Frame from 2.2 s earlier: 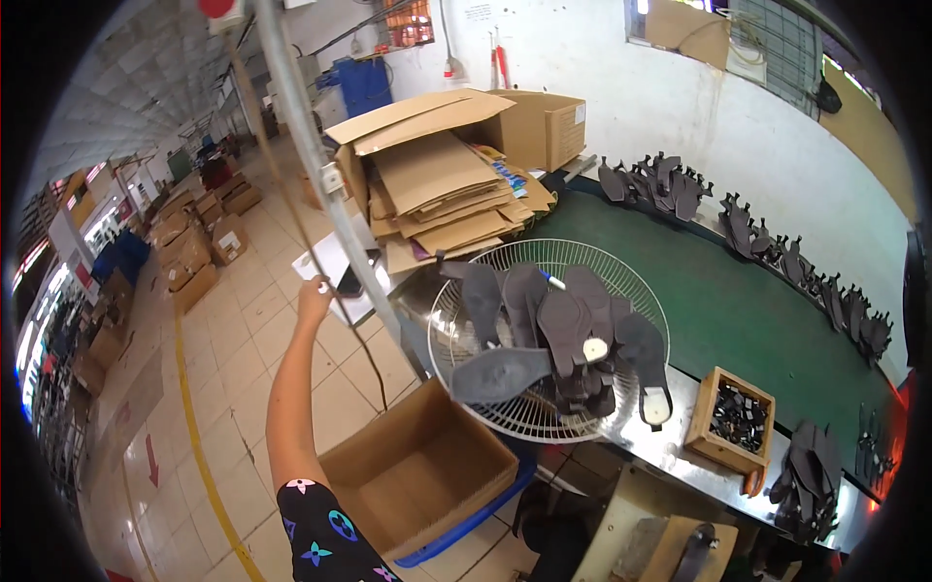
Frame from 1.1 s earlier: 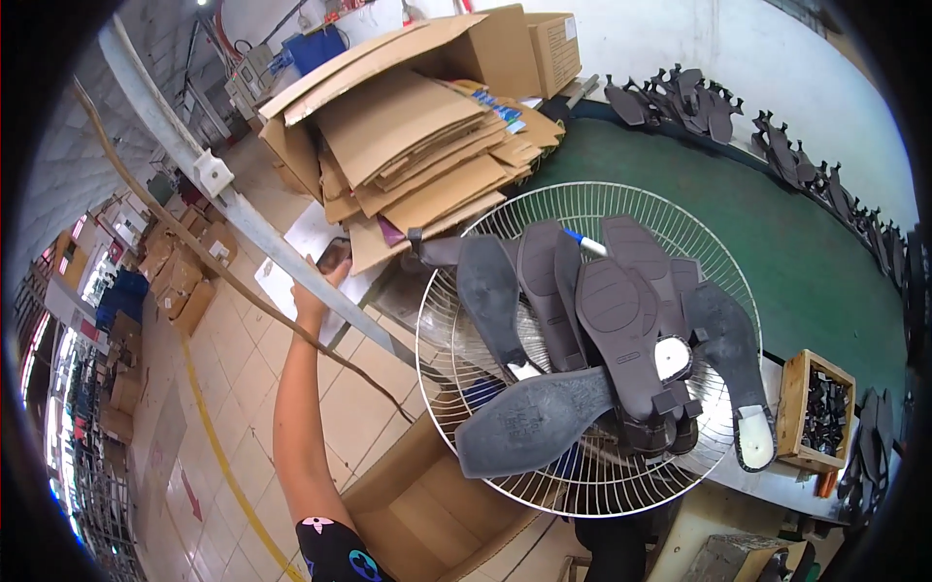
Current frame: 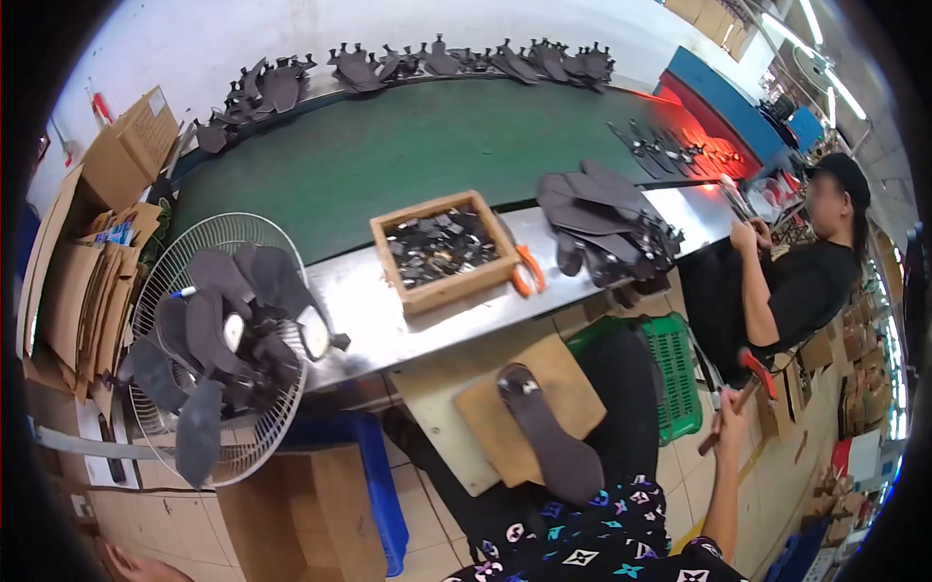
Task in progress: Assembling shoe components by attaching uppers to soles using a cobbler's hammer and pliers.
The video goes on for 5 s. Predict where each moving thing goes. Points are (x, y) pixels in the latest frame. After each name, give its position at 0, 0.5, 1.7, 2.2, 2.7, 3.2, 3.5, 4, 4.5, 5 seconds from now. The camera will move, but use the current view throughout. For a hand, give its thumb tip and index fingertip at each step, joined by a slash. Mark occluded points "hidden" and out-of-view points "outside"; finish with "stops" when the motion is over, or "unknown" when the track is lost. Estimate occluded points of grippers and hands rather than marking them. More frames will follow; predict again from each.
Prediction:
red-headed cobbler's hammer: (744, 394) (594, 338) (530, 364) (522, 381) (603, 383) (590, 394) (582, 400) (652, 364) (542, 418) (534, 423)
dark heeled shoe sole: (550, 436) (505, 424) (527, 426) (529, 425) (527, 429) (526, 432) (533, 428) (531, 431) (587, 529) (601, 548)
small black heel tip: hidden (577, 371) hidden hidden (529, 383) (528, 389) (528, 393) (527, 399) (645, 476) (666, 462)
left hand: (121, 550)/(111, 542) (521, 388)/(506, 364) (533, 393)/(521, 370) (535, 394)/(519, 373) (532, 395)/(527, 375) (539, 401)/(511, 359) (538, 404)/(475, 347) (536, 414)/(528, 388) (663, 490)/(661, 495) (670, 476)/(678, 493)
right hand: (723, 393)/(721, 391) (586, 377)/(584, 366) (552, 380)/(543, 367) (558, 387)/(545, 376) (631, 426)/(624, 390) (625, 431)/(621, 390) (617, 430)/(609, 388) (666, 395)/(655, 374) (585, 436)/(563, 411) (691, 439)/(657, 473)

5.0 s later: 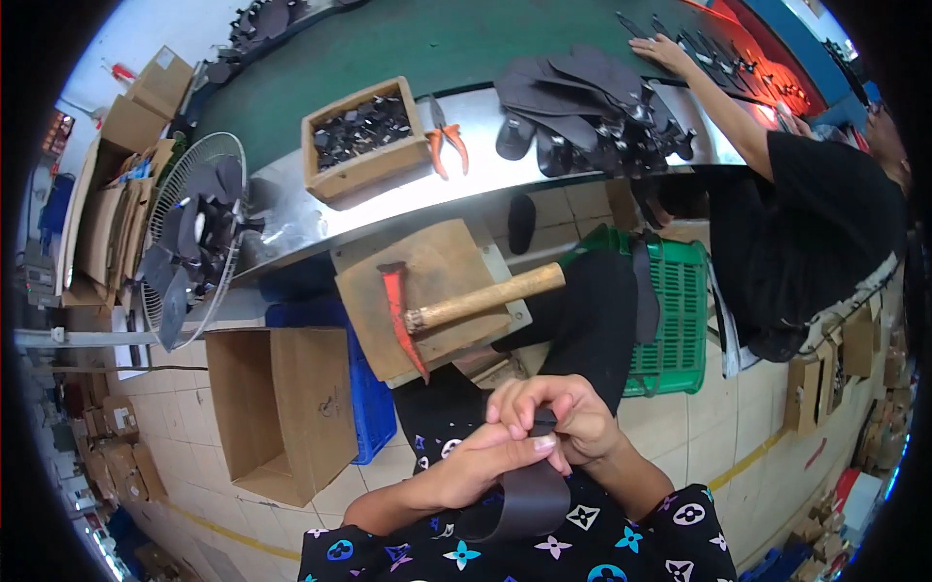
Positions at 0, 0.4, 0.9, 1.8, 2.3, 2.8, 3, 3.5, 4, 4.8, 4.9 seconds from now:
red-headed cobbler's hammer: (441, 311) (441, 311) (441, 311) (681, 404) (638, 313) (637, 342) (621, 333) (530, 258) (437, 240) (457, 284) (440, 303)
dark heeled shoe sole: (532, 492) (271, 254) hidden hidden hidden hidden hidden hidden hidden hidden hidden
dark heeled shoe sole: hidden hidden (554, 58) (428, 337) (428, 337) (428, 337) (428, 337) (434, 329) (465, 346) (463, 355) (465, 357)
small black heel tip: hidden hidden hidden hidden hidden (528, 411) (516, 412) (471, 313) (419, 267) (429, 275) (429, 275)
left hand: (547, 440)/(560, 469) (174, 323)/(196, 305) (326, 274)/(235, 252) (371, 163)/(362, 151) (373, 118)/(365, 124) (528, 413)/(503, 376) (521, 417)/(519, 382) (437, 288)/(388, 231) (440, 281)/(427, 266) (437, 290)/(436, 270) (436, 287)/(434, 267)
right hand: (575, 401)/(522, 425) (604, 208)/(612, 187) (468, 114)/(467, 110) (650, 390)/(648, 390) (598, 321)/(587, 319) (532, 416)/(510, 376) (520, 412)/(514, 377) (480, 329)/(484, 308) (431, 276)/(426, 258) (472, 336)/(462, 271) (468, 346)/(451, 281)

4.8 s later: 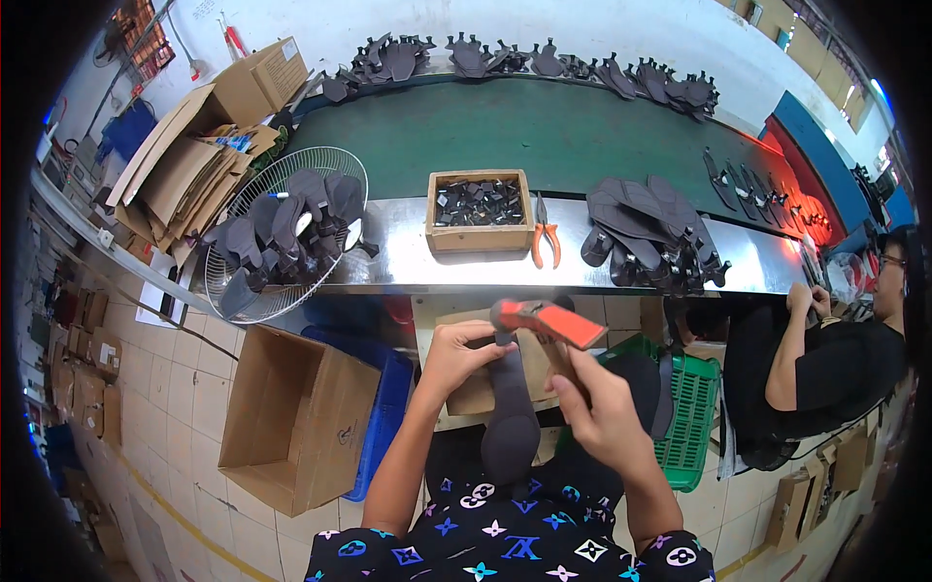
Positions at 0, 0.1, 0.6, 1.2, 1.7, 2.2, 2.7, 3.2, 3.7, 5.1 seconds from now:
red-headed cobbler's hammer: (553, 340) (537, 352) (678, 385) (580, 339) (584, 354) (606, 356) (525, 364) (525, 364) (525, 364) (677, 444)
dark heeled shoe sole: (511, 410) (513, 412) (509, 411) (513, 410) (511, 411) (509, 416) (533, 543) (523, 550) (288, 222) hidden
dark heeled shoe sole: hidden hidden hidden hidden hidden hidden hidden hidden (657, 226) (488, 330)
small black heel tip: (504, 336) (503, 336) (502, 336) (505, 341) (499, 346) (498, 352) (556, 475) (563, 496) hidden hidden
left hand: (508, 349)/(509, 333) (507, 347)/(509, 331) (511, 366)/(467, 289) (504, 363)/(502, 330) (504, 377)/(483, 330) (503, 365)/(495, 341) (549, 509)/(559, 504) (545, 513)/(539, 510) (219, 291)/(186, 301) (444, 227)/(448, 207)
right hand: (552, 383)/(557, 332) (545, 392)/(549, 337) (588, 407)/(589, 368) (581, 388)/(585, 341) (587, 392)/(591, 344) (588, 388)/(589, 358) (568, 470)/(542, 440) (575, 494)/(559, 469) (685, 266)/(696, 256) (642, 451)/(660, 433)

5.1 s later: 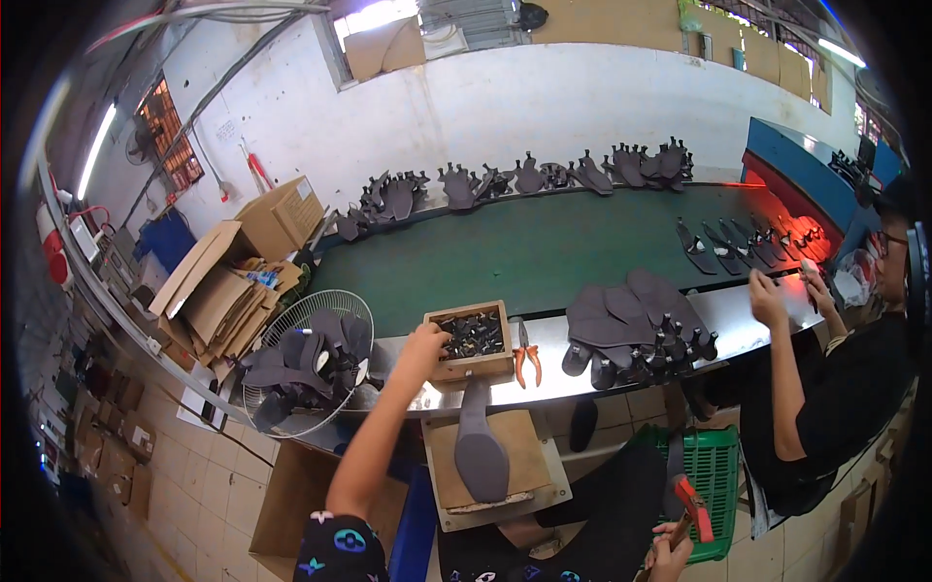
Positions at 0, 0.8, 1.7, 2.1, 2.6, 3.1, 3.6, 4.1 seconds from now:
red-headed cobbler's hammer: (684, 521) (648, 444) (601, 471) (594, 461) (603, 432) (536, 423) (500, 439) (513, 432)
dark heeled shoe sole: (478, 441) (478, 441) (478, 441) (478, 441) (489, 438) (502, 488) (513, 504) (514, 503)
small black heel tip: hidden (512, 410) (529, 489) (528, 488) (550, 448) (506, 437) (503, 443) (500, 448)
left hand: (448, 356)/(449, 338) (502, 413)/(508, 402) (513, 492)/(522, 481) (518, 483)/(533, 479) (492, 377)/(489, 361) (491, 438)/(487, 422) (499, 458)/(492, 442) (502, 458)/(499, 444)
right hand: (650, 533)/(666, 514) (593, 469)/(595, 441) (536, 506)/(540, 478) (532, 498)/(537, 481) (556, 462)/(559, 452) (515, 444)/(515, 430) (503, 453)/(500, 439) (519, 455)/(514, 434)

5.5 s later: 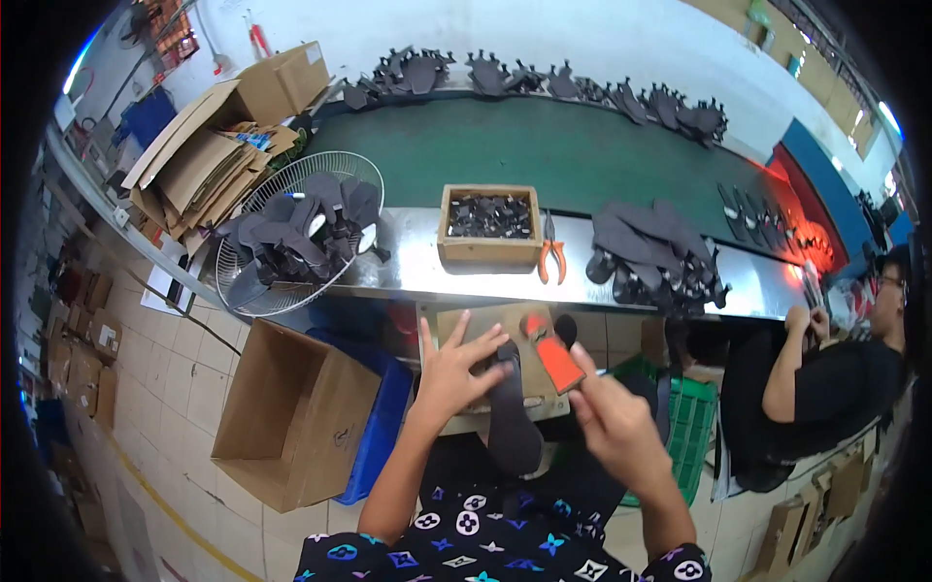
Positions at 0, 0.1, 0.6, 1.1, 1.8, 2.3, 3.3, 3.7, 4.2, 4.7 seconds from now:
red-headed cobbler's hammer: (561, 364) (574, 358) (514, 377) (514, 377) (514, 377) (514, 377) (681, 457) (676, 381) (622, 338) (531, 303)
dark heeled shoe sole: (510, 413) (508, 419) (525, 553) (513, 581) (309, 230) stops
dark heeled shoe sole: hidden hidden hidden hidden (681, 221) (485, 409) (495, 398) (495, 398) (495, 398) (505, 407)
small black heel tip: (505, 351) (504, 375) (541, 484) (559, 529) hidden hidden hidden hidden hidden hidden
small black heel tip: hidden hidden hidden hidden hidden hidden hidden hidden (549, 378) (506, 327)
left hand: (508, 373)/(506, 336) (502, 387)/(500, 372) (535, 511)/(552, 512) (543, 553)/(551, 559) (266, 282)/(233, 272) (469, 388)/(478, 361) (481, 211)/(481, 212) (533, 257)/(536, 248) (523, 369)/(504, 331) (506, 347)/(500, 330)
right hand: (574, 399)/(578, 345) (577, 388)/(588, 331) (557, 488)/(523, 455) (560, 539)/(551, 518) (718, 227)/(727, 220) (541, 403)/(577, 331) (647, 456)/(640, 456) (632, 388)/(627, 370) (560, 382)/(560, 377) (514, 331)/(516, 322)

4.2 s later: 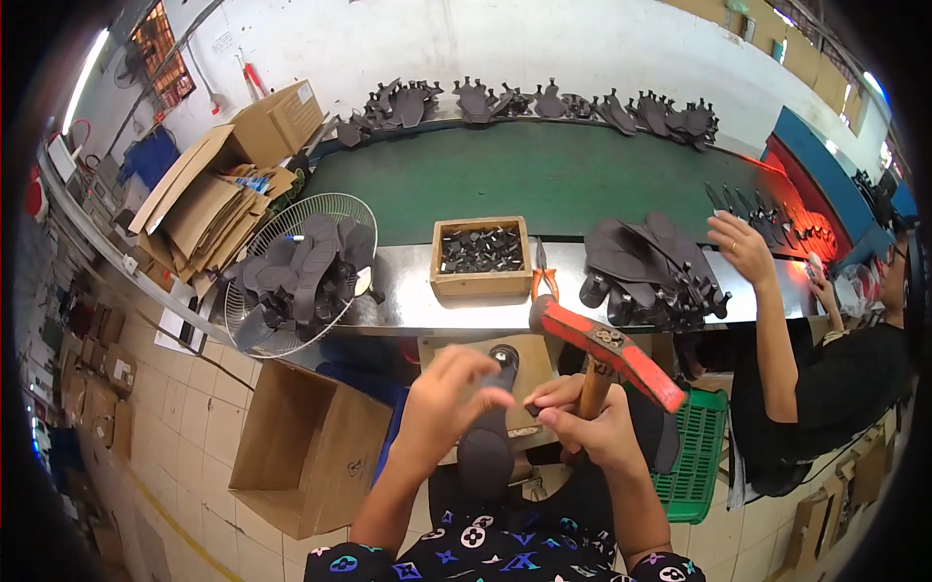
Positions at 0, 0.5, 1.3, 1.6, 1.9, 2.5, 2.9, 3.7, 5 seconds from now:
red-headed cobbler's hammer: (601, 367) (521, 333) (518, 348) (524, 389) (612, 431) (585, 370) (498, 402) stops
dark heeled shoe sole: (488, 429) (505, 433) (513, 439) (515, 439) (514, 438) (513, 445) (513, 549) outside (483, 528)
small black heel tip: (533, 409) (498, 357) (498, 371) (498, 371) (498, 372) (496, 383) (527, 484) outside (479, 459)
left hand: (510, 401)/(490, 365) (500, 376)/(493, 360) (498, 382)/(497, 365) (502, 383)/(498, 367) (500, 401)/(464, 336) (501, 405)/(494, 371) (519, 510)/(522, 517) outside (478, 478)/(494, 485)
right hand: (544, 412)/(545, 407) (506, 361)/(508, 351) (518, 384)/(518, 357) (533, 435)/(536, 385) (551, 451)/(558, 399) (569, 412)/(571, 385) (522, 433)/(501, 406) outside/(550, 564) (533, 296)/(546, 279)

